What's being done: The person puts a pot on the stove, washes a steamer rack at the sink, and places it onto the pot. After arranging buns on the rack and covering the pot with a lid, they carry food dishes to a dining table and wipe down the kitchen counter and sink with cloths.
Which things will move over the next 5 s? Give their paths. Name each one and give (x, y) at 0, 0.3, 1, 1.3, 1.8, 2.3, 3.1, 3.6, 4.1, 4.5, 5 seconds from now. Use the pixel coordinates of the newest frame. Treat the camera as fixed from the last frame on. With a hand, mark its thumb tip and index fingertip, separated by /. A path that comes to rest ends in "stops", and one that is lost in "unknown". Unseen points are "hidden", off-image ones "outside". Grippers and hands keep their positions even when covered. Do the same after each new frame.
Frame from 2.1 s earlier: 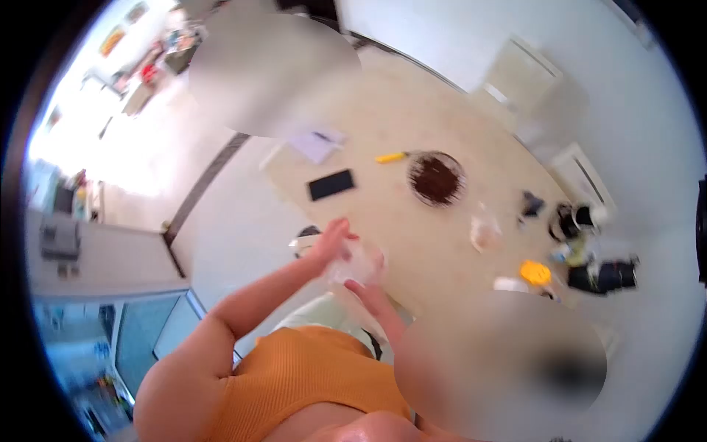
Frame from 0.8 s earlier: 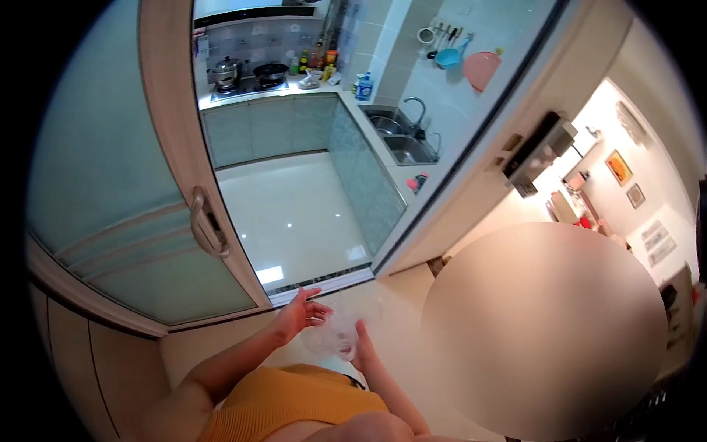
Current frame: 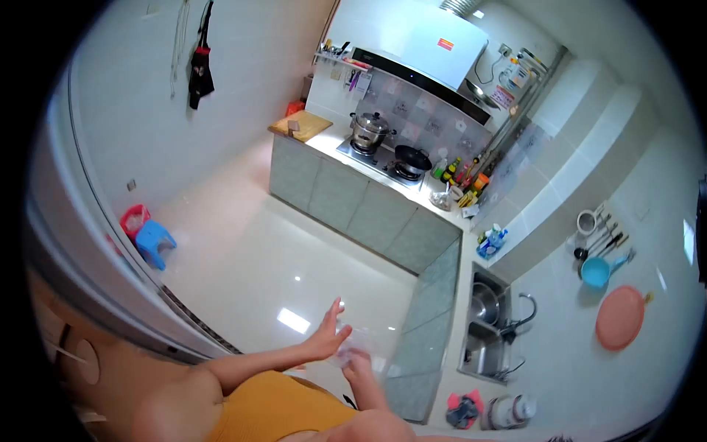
clear plastic bag: (353, 351) (350, 265) (280, 155) (274, 121) (293, 89) (310, 54) (308, 46) (312, 44) hidden hidden hidden
left hand: (347, 332)/(334, 302) (357, 257)/(351, 240) (272, 139)/(269, 138) (276, 112)/(275, 104) (288, 81)/(289, 81) (302, 48)/(305, 51) (320, 43)/(321, 40) (307, 39)/(311, 39) (318, 38)/(323, 40) (322, 41)/(325, 38) (306, 91)/(309, 92)
right hand: (346, 344)/(345, 337) (333, 273)/(332, 268) (279, 146)/(272, 148) (274, 127)/(272, 127) (295, 91)/(293, 92) (312, 55)/(313, 52) (311, 51)/(315, 46) (309, 51)/(317, 44) (309, 51)/(317, 49) (303, 59)/(307, 54) (296, 62)/(298, 58)

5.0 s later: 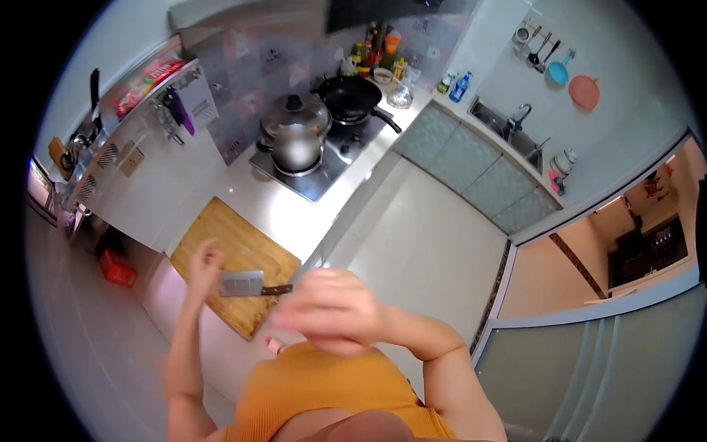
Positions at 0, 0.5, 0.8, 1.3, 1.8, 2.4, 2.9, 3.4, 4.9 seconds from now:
left hand: (219, 254)/(218, 243) (400, 252)/(396, 254) (452, 210)/(443, 209) (468, 152)/(462, 153) (496, 129)/(492, 133) (499, 133)/(496, 121) (485, 129)/(479, 122) (467, 128)/(465, 128) (478, 130)/(473, 129)
right hand: (305, 324)/(280, 320) (541, 260)/(553, 251) (556, 178)/(570, 156) (518, 180)/(514, 179) (527, 137)/(524, 134) (530, 136)/(529, 136) (521, 133)/(519, 134) (520, 121)/(518, 121) (524, 122)/(523, 124)

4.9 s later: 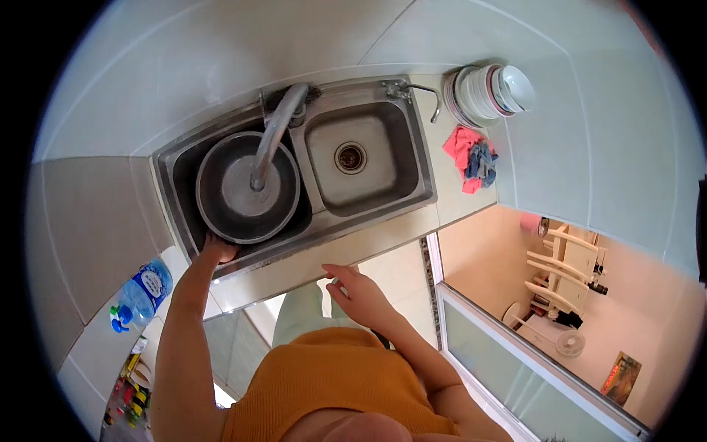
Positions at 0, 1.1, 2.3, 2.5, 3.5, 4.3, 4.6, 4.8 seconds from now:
small light pink dishcloth: hidden (278, 205) (436, 86) (400, 80) stops
blue-gray cloth: (481, 164) (481, 164) (481, 164) (481, 164) (485, 158) (426, 209) (311, 317) (211, 346)
left hand: (243, 245)/(231, 228) (315, 288)/(296, 228) (390, 180)/(380, 176) (377, 201)/(371, 198) (424, 187)/(392, 163) (414, 219)/(410, 223) (276, 324)/(281, 325) (177, 348)/(178, 348)
right hand: (330, 287)/(328, 266) (294, 184)/(274, 184) (435, 88)/(448, 79) (407, 86)/(415, 77) (472, 168)/(490, 152) (443, 196)/(430, 196) (315, 302)/(300, 278) (238, 322)/(227, 293)

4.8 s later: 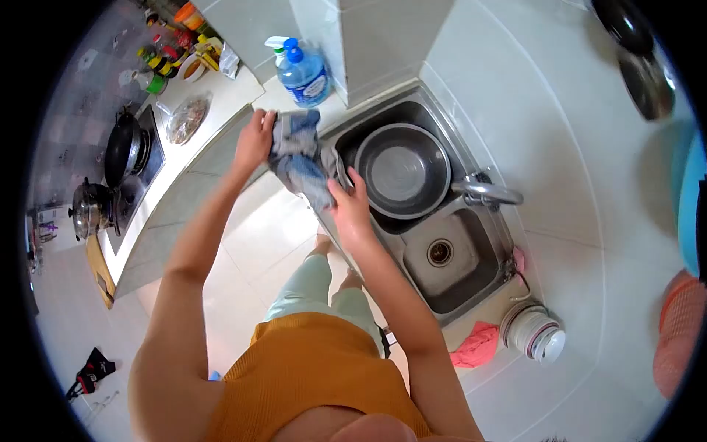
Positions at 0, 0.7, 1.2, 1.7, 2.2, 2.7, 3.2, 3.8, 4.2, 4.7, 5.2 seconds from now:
blue-gray cloth: (300, 155) (316, 172) (429, 329) (447, 346) hidden hidden hidden (454, 333) stops
left hand: (272, 113)/(265, 115) (334, 200)/(323, 175) (430, 358)/(448, 353) (445, 374)/(439, 370) (228, 328)/(227, 320) unknown
right hand: (331, 184)/(347, 170) (366, 272)/(370, 265) (449, 375)/(451, 370) (459, 362)/(460, 354) (240, 312)/(234, 295) (170, 271)/(168, 259) (134, 234)/(135, 221) (162, 281)/(168, 269) (188, 335)/(193, 328) outside (369, 382)/(390, 380)

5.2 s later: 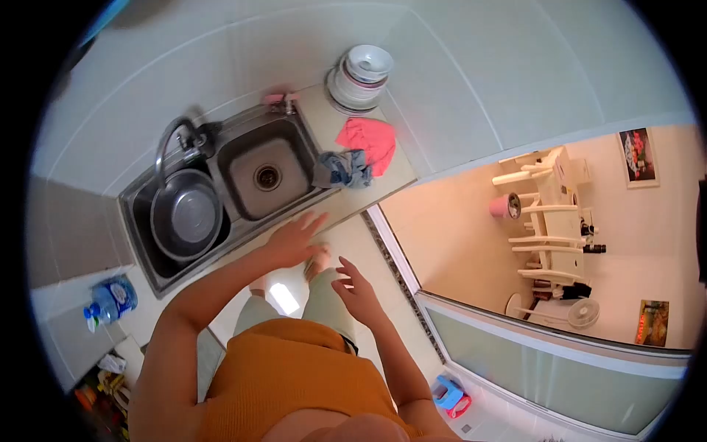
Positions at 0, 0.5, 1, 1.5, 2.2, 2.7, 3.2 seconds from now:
blue-gray cloth: (342, 169) (345, 164) (310, 97) (382, 170) (265, 232) (372, 138) (362, 146)
coral red cloth: (369, 141) (369, 136) (387, 176) (390, 123) (372, 148) (386, 157) (386, 157)
left hand: (317, 252)/(324, 212) (348, 183)/(355, 171) (319, 107)/(315, 101) (398, 191)/(395, 176) (264, 243)/(269, 233) (387, 167)/(388, 154) (384, 167)/(381, 158)
right hand: (334, 282)/(341, 257) (372, 148)/(369, 133) (391, 184)/(388, 172) (392, 126)/(396, 116) (385, 151)/(389, 143) (400, 200)/(403, 190) (482, 256)/(480, 255)

